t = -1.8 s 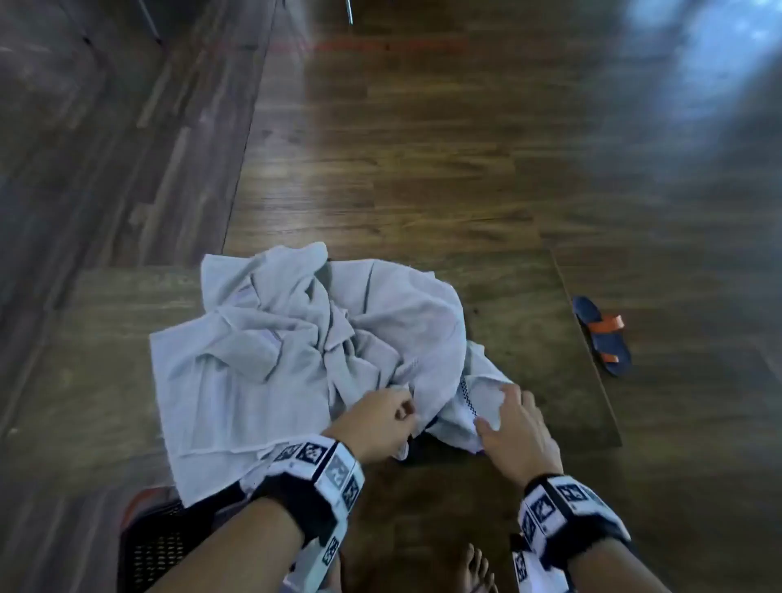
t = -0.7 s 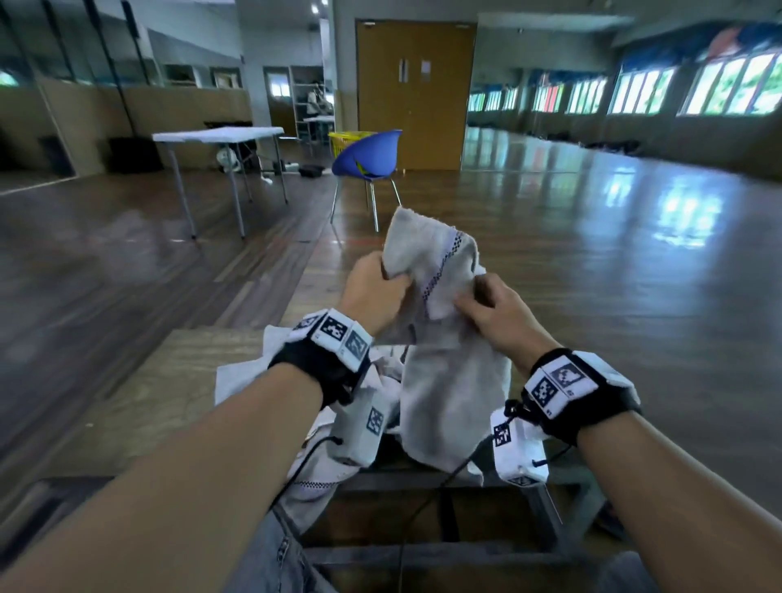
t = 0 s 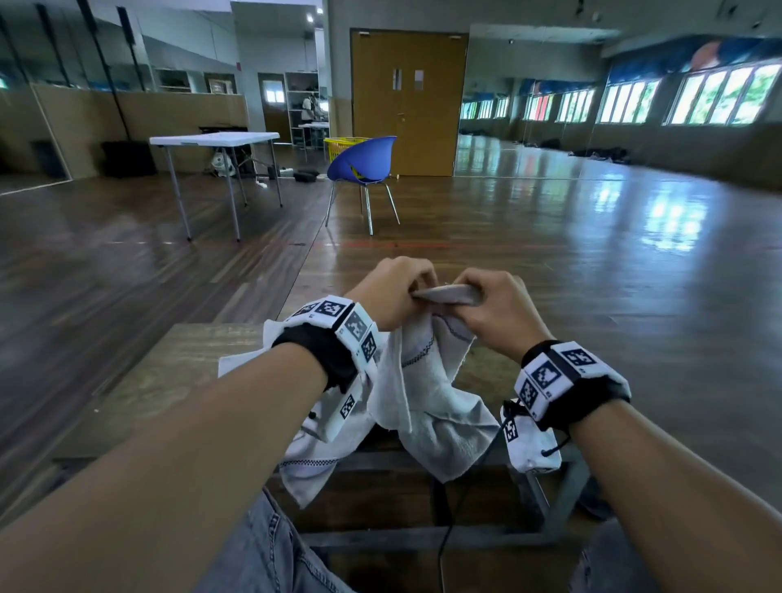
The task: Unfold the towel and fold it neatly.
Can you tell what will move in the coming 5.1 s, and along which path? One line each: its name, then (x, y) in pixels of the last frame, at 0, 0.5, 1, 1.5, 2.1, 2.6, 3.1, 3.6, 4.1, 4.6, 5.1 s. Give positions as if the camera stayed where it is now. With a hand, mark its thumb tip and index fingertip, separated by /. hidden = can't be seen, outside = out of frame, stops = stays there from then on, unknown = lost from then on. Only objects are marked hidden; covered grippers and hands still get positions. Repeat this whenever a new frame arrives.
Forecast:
light grey towel with checkered stripe: (428, 373) (430, 362) (448, 403) (441, 417) (470, 381) (476, 415) (480, 410) (486, 387) (483, 353) (468, 276) (474, 302)
left hand: (427, 305)/(436, 299) (375, 286)/(370, 289) (373, 352)/(365, 359) (441, 436)/(439, 450) (415, 350)/(390, 360) (439, 392)/(420, 403) (464, 400)/(452, 412) (481, 381)/(480, 380) (477, 316)/(472, 322) (417, 247)/(418, 260) (420, 294)/(420, 299)
right hand: (448, 311)/(451, 299) (506, 307)/(508, 305) (526, 355)/(532, 368) (453, 436)/(455, 438) (546, 350)/(553, 350) (524, 387)/(526, 399) (484, 406)/(483, 410) (496, 355)/(493, 356) (503, 318)/(500, 318) (544, 244)/(541, 247) (539, 302)/(540, 304)

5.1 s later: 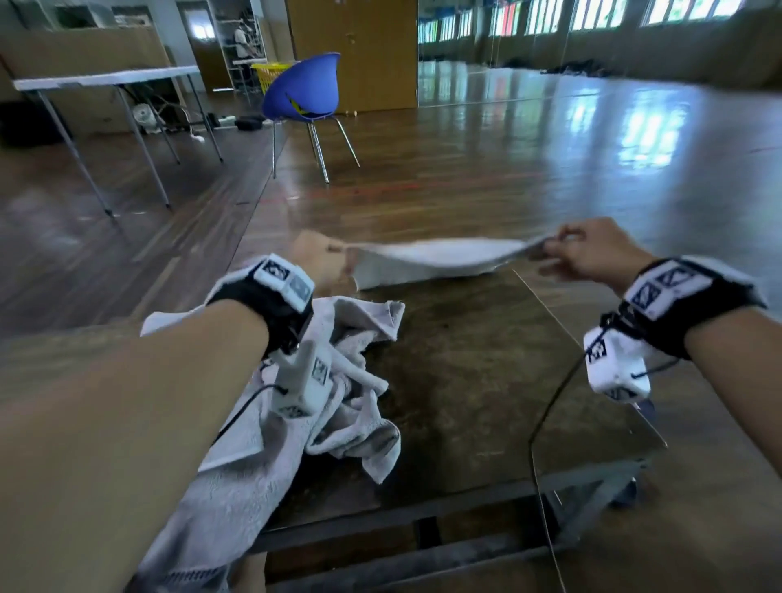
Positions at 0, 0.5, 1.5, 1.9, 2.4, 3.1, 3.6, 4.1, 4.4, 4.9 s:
light grey towel with checkered stripe: (440, 257) (480, 339) (535, 495) (492, 417) (478, 441) (463, 466) (465, 452) (468, 461) stops
left hand: (354, 254)/(356, 260) (358, 346)/(325, 375) (387, 386)/(384, 398) (413, 309)/(412, 319) (404, 361)/(401, 351) (504, 368)/(490, 344) (504, 354)/(492, 348) (505, 351)/(501, 347) (503, 345)/(503, 345) (502, 344)/(506, 345)
right hand: (543, 244)/(547, 248) (656, 354)/(661, 372) (699, 416)/(700, 436) (597, 321)/(611, 336) (544, 352)/(557, 366) (482, 355)/(484, 348) (505, 354)/(509, 331) (524, 354)/(516, 346) (518, 350)/(515, 348) (516, 348)/(513, 352)

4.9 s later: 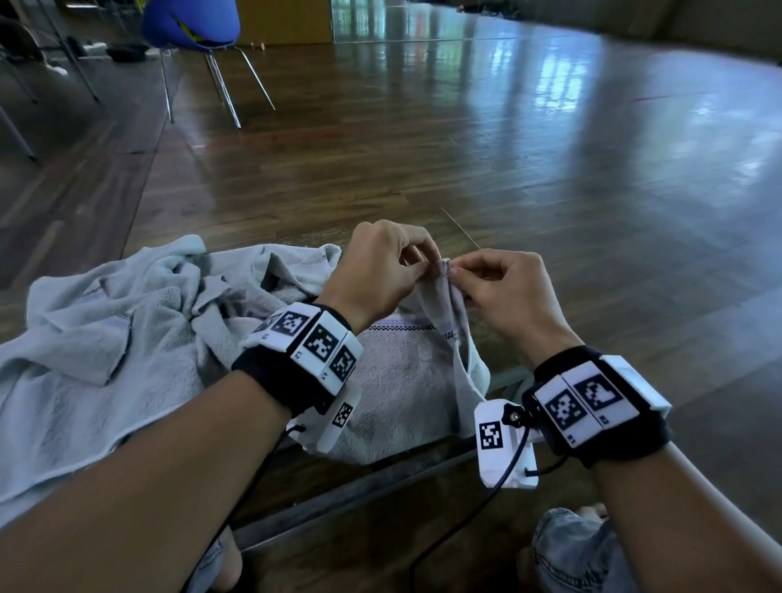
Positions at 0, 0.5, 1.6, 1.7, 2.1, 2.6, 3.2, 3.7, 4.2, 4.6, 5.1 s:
light grey towel with checkered stripe: (409, 373) (410, 374) (435, 367) (432, 370) (433, 387) (439, 379) (435, 362) (435, 360) (434, 357) (431, 349) (465, 228)
left hand: (435, 265)/(439, 265) (437, 272)/(443, 271) (399, 302)/(375, 307) (390, 307)/(369, 311) (471, 311)/(454, 292) (431, 325)/(403, 322) (357, 281)/(353, 294) (353, 267)/(354, 271) (338, 269)/(327, 271) (335, 241)/(331, 253) (330, 201)/(325, 201)
right hand: (447, 268)/(445, 272) (438, 272)/(450, 279) (543, 252)/(546, 262) (533, 262)/(535, 271) (474, 282)/(476, 287) (508, 264)/(512, 270) (556, 270)/(555, 278) (566, 267)/(566, 274) (568, 263)/(568, 271) (568, 261)/(566, 268) (604, 236)/(600, 243)

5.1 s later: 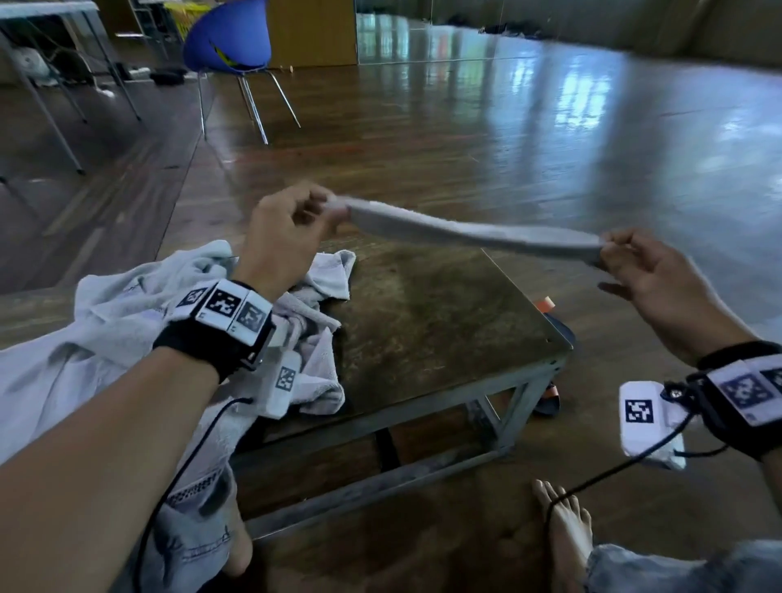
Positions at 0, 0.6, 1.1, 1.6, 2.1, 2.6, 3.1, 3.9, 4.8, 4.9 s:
light grey towel with checkered stripe: (464, 232) (451, 352) (446, 334) (441, 339) (426, 347) (430, 336) (431, 258) (427, 309) (436, 329) (438, 343)
left hand: (343, 208)/(339, 207) (353, 354)/(344, 361) (353, 293)/(344, 298) (347, 313)/(339, 317) (330, 314)/(321, 319) (332, 299)/(329, 297) (333, 272)/(335, 269) (328, 317)/(306, 310) (389, 341)/(389, 345) (402, 339)/(393, 343)
right hand: (595, 242)/(592, 248) (560, 333)/(565, 345) (529, 288)/(529, 293) (510, 300)/(511, 306) (496, 295)/(497, 302) (506, 286)/(505, 279) (535, 281)/(532, 266) (523, 319)/(533, 335) (478, 343)/(492, 355) (478, 340)/(500, 355)

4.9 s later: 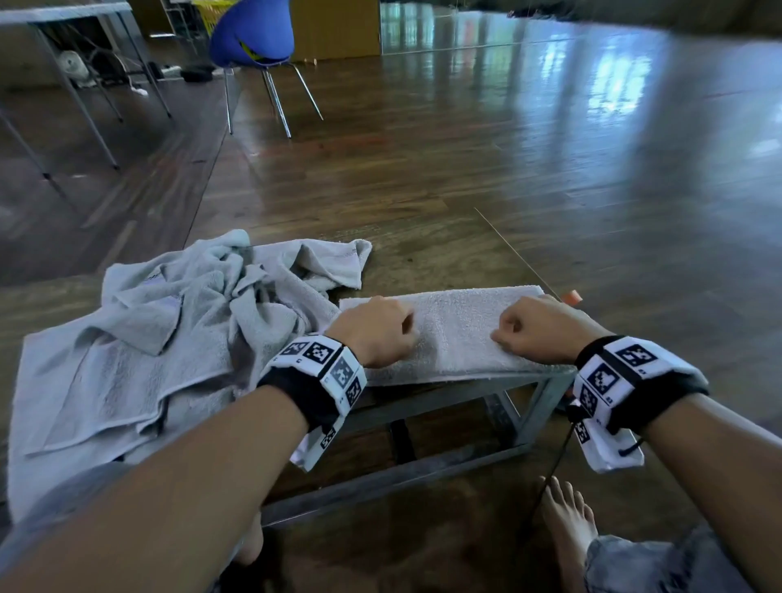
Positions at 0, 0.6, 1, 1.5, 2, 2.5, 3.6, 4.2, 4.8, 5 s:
light grey towel with checkered stripe: (452, 334) (449, 333) (446, 335) (443, 335) (437, 331) (442, 337) (425, 368) (418, 358) (431, 342) (439, 341)
left hand: (414, 329)/(405, 333) (446, 361)/(433, 311) (431, 369)/(407, 303) (415, 358)/(383, 302) (385, 336)/(367, 326) (353, 394)/(395, 352) (395, 340)/(370, 351) (368, 316)/(356, 327) (413, 333)/(399, 319) (424, 341)/(410, 324)
right hand: (494, 331)/(517, 347) (443, 357)/(443, 307) (461, 358)/(484, 296) (481, 344)/(525, 269) (454, 319)/(458, 274) (493, 376)/(456, 327) (463, 344)/(469, 354) (440, 318)/(466, 333) (462, 338)/(493, 347) (501, 319)/(525, 341)

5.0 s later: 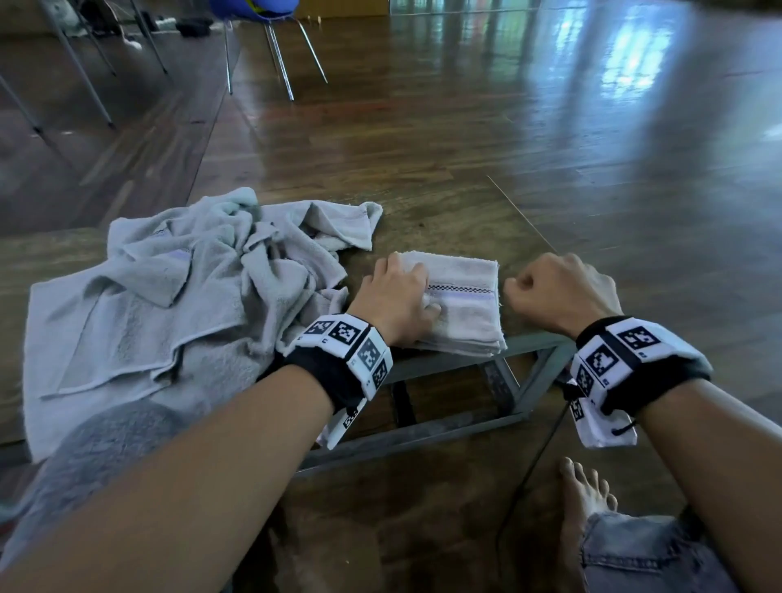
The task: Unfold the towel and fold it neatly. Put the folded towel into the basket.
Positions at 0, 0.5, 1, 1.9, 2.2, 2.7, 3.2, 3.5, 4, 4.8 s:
light grey towel with checkered stripe: (452, 303) (450, 301) (454, 309) (445, 306) (450, 284) (12, 251) outside outside outside outside
left hand: (438, 303)/(423, 286) (457, 316)/(457, 280) (440, 302)/(434, 270) (427, 291)/(398, 277) (446, 259)/(431, 255) outside outside outside outside outside
right hand: (517, 283)/(539, 305) (452, 307)/(452, 274) (463, 303)/(486, 273) (460, 300)/(472, 268) (464, 254)/(488, 239) (110, 201)/(127, 124) outside outside outside outside

